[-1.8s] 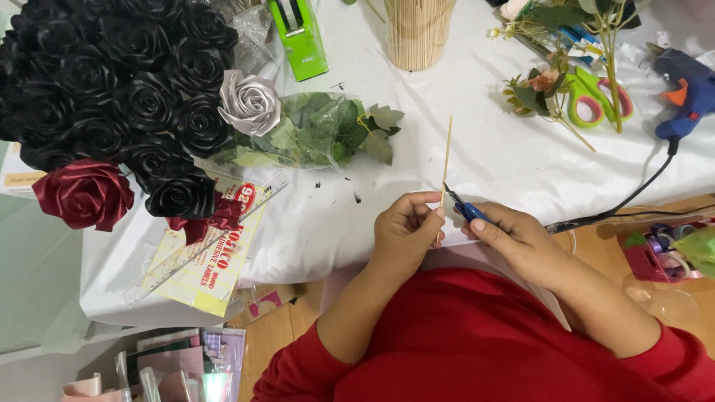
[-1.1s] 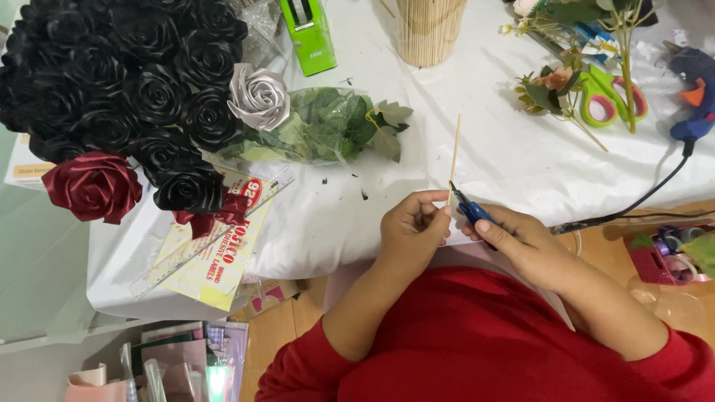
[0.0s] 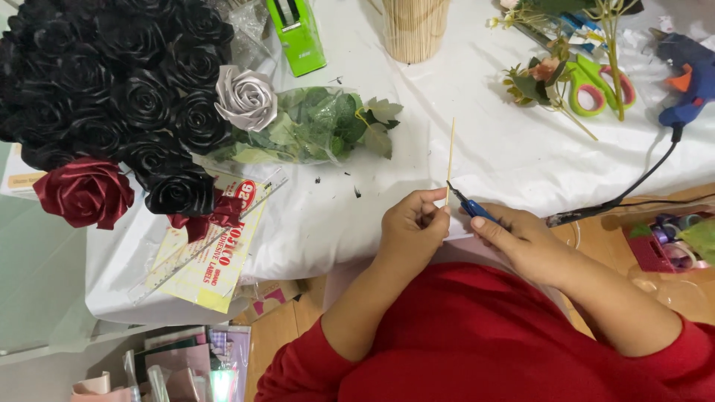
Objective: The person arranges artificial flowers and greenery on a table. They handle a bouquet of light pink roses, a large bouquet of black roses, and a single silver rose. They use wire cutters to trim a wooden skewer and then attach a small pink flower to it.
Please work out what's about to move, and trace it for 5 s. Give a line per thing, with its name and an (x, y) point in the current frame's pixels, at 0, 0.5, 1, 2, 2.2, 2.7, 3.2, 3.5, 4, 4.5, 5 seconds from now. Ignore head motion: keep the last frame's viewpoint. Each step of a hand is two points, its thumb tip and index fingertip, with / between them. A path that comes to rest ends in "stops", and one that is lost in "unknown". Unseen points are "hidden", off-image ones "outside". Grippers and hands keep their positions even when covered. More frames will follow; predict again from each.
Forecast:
blue wire cutters: (471, 208) (475, 208) (476, 208) (472, 209) (471, 209) (471, 209) (466, 203) (465, 202) (466, 199) (472, 160) (483, 165)
wooden skewer: (449, 179) (450, 176) (450, 175) (448, 180) (449, 180) (450, 182) (446, 182) (443, 186) (436, 208) (434, 204) (436, 196)
left hand: (444, 210)/(448, 196) (445, 207)/(448, 190) (444, 207)/(447, 187) (444, 210)/(445, 189) (444, 210)/(445, 190) (445, 209)/(446, 193) (441, 206)/(443, 192) (441, 206)/(442, 193) (437, 206)/(437, 193) (433, 202)/(432, 184) (438, 195)/(436, 181)
right hand: (473, 214)/(466, 227) (464, 224)/(464, 237) (466, 224)/(459, 227) (462, 219)/(469, 237) (460, 220)/(470, 240) (461, 224)/(470, 237) (452, 223)/(464, 238) (456, 223)/(467, 237) (463, 221)/(471, 226) (472, 174)/(487, 135) (518, 129)/(525, 122)

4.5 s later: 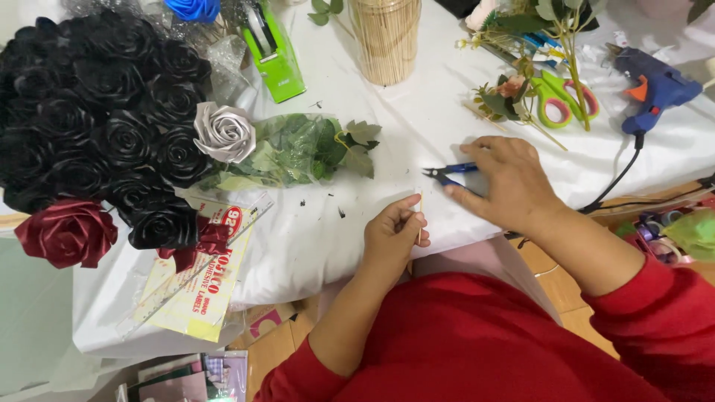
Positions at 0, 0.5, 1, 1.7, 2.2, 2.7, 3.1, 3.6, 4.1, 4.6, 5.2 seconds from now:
blue wire cutters: (451, 175) (494, 187) stops
wooden skewer: (420, 218) (426, 212) (425, 204) (456, 212) (453, 213) (423, 161) (411, 165) (399, 176) (399, 170) (406, 169) (404, 184)
short wooden skewer piece: hidden (474, 122) (466, 189) (463, 201) (456, 193) hidden hidden hidden hidden hidden hidden
small pink rose sprig: (511, 99) (511, 99) (511, 99) (511, 99) (511, 99) (511, 99) (503, 84) (494, 72) (494, 72) (498, 66) (470, 140)
left hand: (419, 215)/(418, 197) (423, 209)/(420, 195) (421, 201)/(419, 181) (449, 219)/(448, 198) (447, 213)/(445, 195) (391, 177)/(410, 159) (387, 175)/(397, 164) (376, 190)/(378, 187) (379, 190)/(379, 190) (399, 189)/(395, 180) (449, 182)/(437, 179)
right hand: (455, 187)/(466, 147) (496, 140)/(503, 133) (501, 193)/(498, 189) (477, 195)/(478, 170) (462, 195)/(473, 166) (537, 136)/(539, 132) (521, 137)/(519, 131) (522, 105)/(529, 84) (532, 129)/(537, 116) (510, 123)/(512, 114) (466, 202)/(465, 195)

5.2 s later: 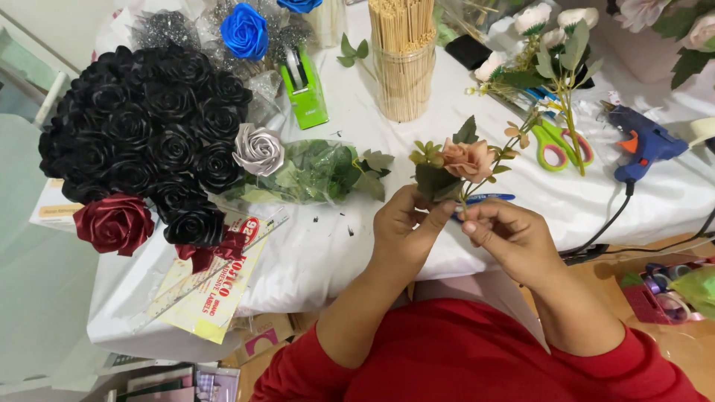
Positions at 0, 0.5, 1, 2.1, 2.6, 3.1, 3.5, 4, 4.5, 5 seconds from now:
small pink rose sprig: (467, 165) (474, 169) (472, 181) (502, 217) (470, 209) (458, 212) (461, 219) (445, 194) (426, 183) (439, 187)
left hand: (450, 205)/(440, 202) (458, 213)/(451, 216) (459, 217)/(452, 227) (449, 217)/(457, 217) (447, 216)/(445, 200) (434, 205)/(435, 204) (447, 199)/(447, 210) (439, 205)/(443, 201) (434, 207)/(434, 196) (414, 216)/(337, 190)
right hand: (466, 226)/(465, 220) (467, 232)/(466, 229) (465, 239)/(466, 237) (471, 217)/(476, 212) (478, 212)/(486, 210) (490, 211)/(495, 202) (506, 243)/(509, 192) (476, 224)/(499, 176) (451, 234)/(454, 225) (477, 216)/(480, 209)

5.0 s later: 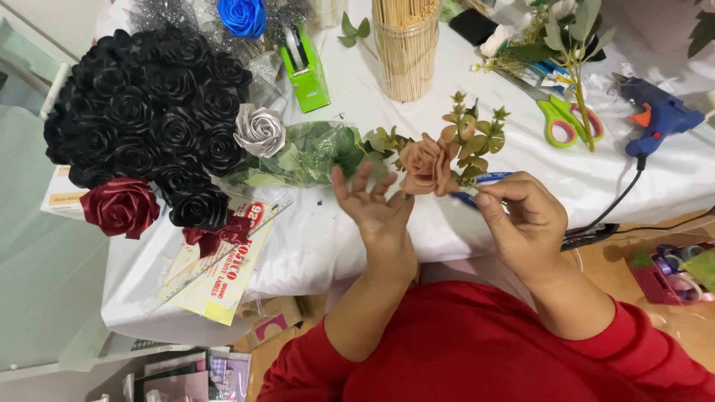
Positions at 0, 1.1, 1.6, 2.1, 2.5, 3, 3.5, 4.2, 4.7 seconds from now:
small pink rose sprig: (441, 162) (437, 176) (422, 169) (425, 170) (423, 163) (444, 160) (453, 220) (459, 261) (445, 162)
left hand: (418, 197)/(339, 172) (457, 199)/(460, 208) (441, 194)/(446, 206) (423, 196)/(439, 205) (430, 198)/(444, 203) (447, 203)/(451, 202) (434, 199)/(444, 190) (443, 207)/(443, 210) (437, 207)/(439, 216)
right hand: (481, 195)/(485, 188) (476, 208)/(480, 206) (464, 209)/(468, 183) (454, 219)/(451, 193) (457, 232)/(447, 193) (455, 205)/(461, 195) (462, 194)/(460, 196) (464, 206)/(457, 209) (468, 200)/(466, 194)

